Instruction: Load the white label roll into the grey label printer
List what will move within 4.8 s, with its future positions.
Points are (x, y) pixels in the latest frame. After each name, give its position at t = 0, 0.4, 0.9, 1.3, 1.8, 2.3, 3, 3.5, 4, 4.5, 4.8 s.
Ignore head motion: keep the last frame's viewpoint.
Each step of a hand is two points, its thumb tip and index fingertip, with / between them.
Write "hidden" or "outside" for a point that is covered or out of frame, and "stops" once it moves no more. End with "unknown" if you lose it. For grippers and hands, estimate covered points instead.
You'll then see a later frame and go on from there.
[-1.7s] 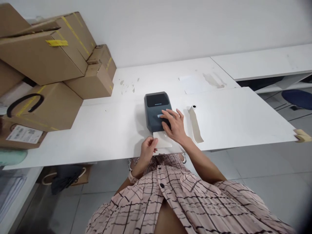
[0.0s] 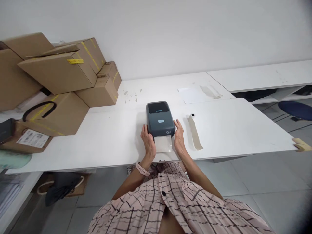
grey label printer with hinged lid: (160, 118) (158, 111) (158, 107) stops
wide white label roll: (163, 144) (163, 144) (163, 144) (156, 118) (182, 103) (175, 108) stops
thin white paper roll with black core: (192, 118) (192, 118) (192, 118) (192, 118) (192, 118) (192, 118) (158, 118) (158, 120) stops
left hand: (149, 134)/(146, 125) (145, 115)/(143, 111) (151, 121)/(149, 118) (150, 122)/(150, 120) (149, 121)/(150, 120) (149, 121)/(150, 120) (150, 121)/(150, 118) (154, 119)/(150, 115) (155, 119)/(150, 115) (156, 123)/(151, 119) (159, 134)/(151, 127)
right hand: (177, 130)/(174, 120) (169, 92)/(174, 81) (159, 87)/(161, 75) (158, 124)/(148, 108) (181, 104)/(177, 94) (190, 107)/(189, 99) (158, 118)/(154, 115) (162, 130)/(157, 129) (162, 133)/(157, 132) (169, 122)/(165, 117) (172, 67)/(166, 65)

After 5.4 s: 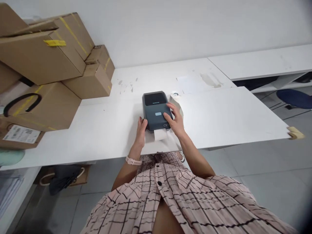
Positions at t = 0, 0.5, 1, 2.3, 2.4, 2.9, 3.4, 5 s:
grey label printer with hinged lid: (157, 111) (157, 111) (156, 111) (155, 100) (154, 98) stops
thin white paper roll with black core: (160, 134) (160, 134) (161, 134) (155, 112) (155, 112) (155, 110) (156, 113) (186, 111)
left hand: (146, 119)/(141, 115) (151, 119)/(146, 114) (162, 132)/(159, 138) (150, 114)/(145, 108) (149, 113)/(144, 107) (148, 112)/(141, 105) (146, 113)/(139, 105) (145, 112)/(141, 106)
right hand: (165, 112)/(166, 103) (165, 115)/(170, 106) (165, 115)/(170, 106) (170, 87)/(174, 74) (167, 82)/(173, 67) (156, 108)/(149, 104) (162, 115)/(154, 111) unknown

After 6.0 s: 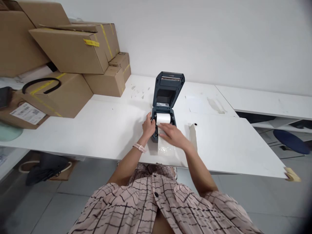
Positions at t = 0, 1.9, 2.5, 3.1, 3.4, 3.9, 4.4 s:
grey label printer with hinged lid: (165, 107) (166, 121) (165, 121) (167, 120) (167, 120) (166, 121) (167, 110)
wide white label roll: (163, 118) (165, 148) stops
left hand: (153, 120)/(151, 112) (157, 125)/(150, 118) (157, 135)/(150, 132) (160, 147)/(155, 153) (154, 133)/(150, 126) (154, 133)/(150, 124) (155, 115)/(151, 109)
right hand: (159, 132)/(157, 124) (174, 126)/(177, 119) (174, 129)/(177, 121) (173, 130)/(173, 122) (166, 129)/(164, 124) (179, 137)/(178, 128) (179, 102)/(189, 89)

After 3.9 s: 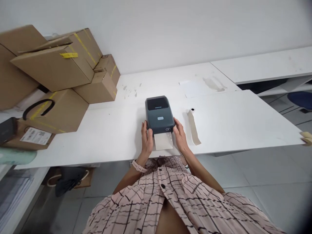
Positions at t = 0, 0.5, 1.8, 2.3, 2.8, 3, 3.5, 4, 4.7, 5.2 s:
grey label printer with hinged lid: (159, 114) (158, 103) (158, 101) stops
wide white label roll: (163, 141) (163, 141) (181, 99) (178, 105) stops
thin white paper roll with black core: (191, 112) (191, 112) (191, 112) (191, 112) (159, 109) (158, 116) (157, 117) (157, 116) (158, 116) (164, 138)
left hand: (149, 129)/(145, 121) (148, 112)/(144, 106) (152, 117)/(150, 113) (151, 117)/(149, 113) (152, 117)/(149, 112) (153, 116)/(149, 110) (153, 114)/(149, 111) (155, 113)/(149, 110) (156, 114)/(149, 111) (159, 139)/(151, 126)
right hand: (174, 127)/(174, 119) (166, 92)/(174, 76) (181, 101)/(178, 86) (192, 109)/(189, 100) (162, 113)/(156, 106) (156, 114)/(152, 111) (160, 127)/(156, 125) (158, 131)/(154, 127) (158, 133)/(153, 128) (164, 61)/(161, 56)

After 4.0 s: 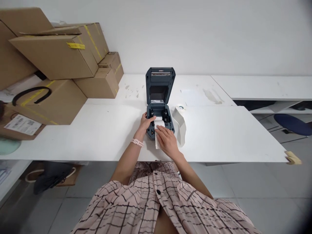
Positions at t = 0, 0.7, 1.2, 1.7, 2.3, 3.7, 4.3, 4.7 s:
grey label printer with hinged lid: (159, 104) (159, 103) (159, 105) (161, 119) (161, 118) (164, 115) (159, 104) (159, 104)
thin white paper roll with black core: (158, 120) (159, 120) (162, 142) (162, 142) (162, 142) (162, 142) (160, 119) (160, 120)
left hand: (156, 116)/(149, 112) (157, 117)/(150, 114) (158, 142)/(151, 129) (149, 125)/(145, 120) (158, 134)/(148, 127) (146, 113)/(142, 104) (152, 118)/(145, 108) (149, 119)/(144, 107)
right hand: (158, 135)/(154, 130) (157, 136)/(153, 131) (173, 68)/(170, 62) (169, 123)/(172, 113) (168, 124)/(174, 115) (180, 112)/(184, 96) (160, 111)/(156, 111) (159, 119)/(153, 119)

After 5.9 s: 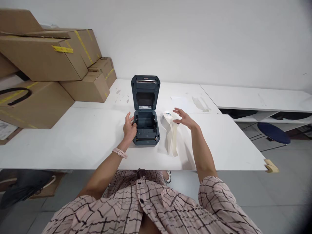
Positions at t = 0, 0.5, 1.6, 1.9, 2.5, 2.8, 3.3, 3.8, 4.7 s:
grey label printer with hinged lid: (145, 110) (147, 112) (146, 111) (146, 111) (145, 114) (146, 125) stops
wide white label roll: (167, 118) (162, 106) (145, 123) (144, 123) (144, 123) (144, 123) (144, 123) (147, 153) (145, 156)
left hand: (136, 125)/(130, 113) (136, 126)/(131, 113) (136, 124)/(133, 115) (140, 136)/(135, 128) (140, 138)/(135, 127) (133, 134)/(128, 126) (139, 133)/(135, 127) (146, 151)/(141, 160) (141, 140)/(132, 128)
right hand: (174, 122)/(174, 109) (159, 110)/(158, 101) (139, 145)/(138, 135) (150, 124)/(148, 120) (160, 91)/(152, 89) (153, 131)/(160, 120) (154, 133)/(160, 123) (154, 133)/(159, 124) (154, 137)/(159, 128)

